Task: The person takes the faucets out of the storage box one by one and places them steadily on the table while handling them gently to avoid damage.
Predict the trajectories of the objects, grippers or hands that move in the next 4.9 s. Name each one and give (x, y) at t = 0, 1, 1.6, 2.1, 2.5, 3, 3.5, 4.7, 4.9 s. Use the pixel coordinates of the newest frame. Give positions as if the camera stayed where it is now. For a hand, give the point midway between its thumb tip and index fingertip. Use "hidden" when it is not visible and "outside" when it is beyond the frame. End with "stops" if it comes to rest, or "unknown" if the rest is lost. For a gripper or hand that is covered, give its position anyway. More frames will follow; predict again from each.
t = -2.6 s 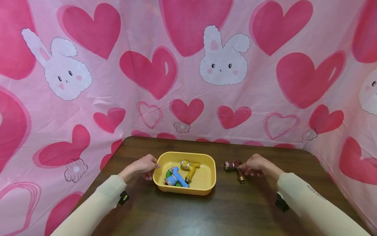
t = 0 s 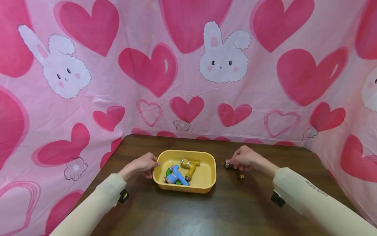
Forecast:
right hand: (231, 166) (224, 166) (219, 166) (215, 167) (213, 168) (209, 168) (205, 169) (199, 170) (199, 171)

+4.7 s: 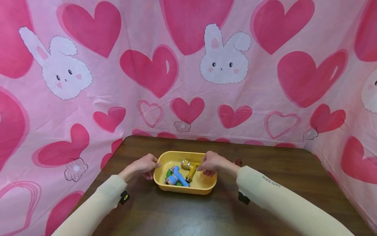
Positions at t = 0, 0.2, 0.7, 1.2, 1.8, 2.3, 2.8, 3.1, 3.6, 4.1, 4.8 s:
right hand: (200, 172) (199, 172) (198, 172) (195, 173) (193, 173) (190, 174) (191, 174) (192, 174) (194, 175) stops

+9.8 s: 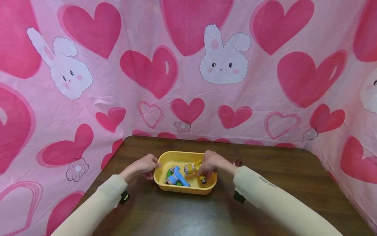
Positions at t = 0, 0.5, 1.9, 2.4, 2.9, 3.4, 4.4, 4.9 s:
yellow faucet: (196, 170) (197, 169) (200, 169) (202, 169) (204, 170) (205, 170) (209, 170) (211, 170)
right hand: (200, 176) (201, 175) (206, 176) (207, 176) (209, 176) (211, 177) (214, 177) (216, 177)

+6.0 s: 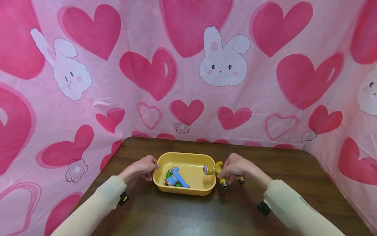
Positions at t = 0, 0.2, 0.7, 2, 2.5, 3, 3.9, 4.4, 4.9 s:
yellow faucet: (216, 172) (218, 171) (221, 172) (229, 173) (233, 173) (236, 173) (242, 171) (244, 172) (247, 172)
right hand: (222, 179) (223, 179) (226, 180) (234, 182) (238, 182) (241, 182) (246, 180) (249, 180) (252, 181)

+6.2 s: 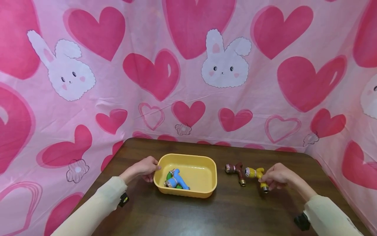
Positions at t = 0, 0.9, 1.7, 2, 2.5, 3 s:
yellow faucet: (257, 175) (262, 175) (266, 175) stops
right hand: (264, 184) (268, 183) (273, 183) stops

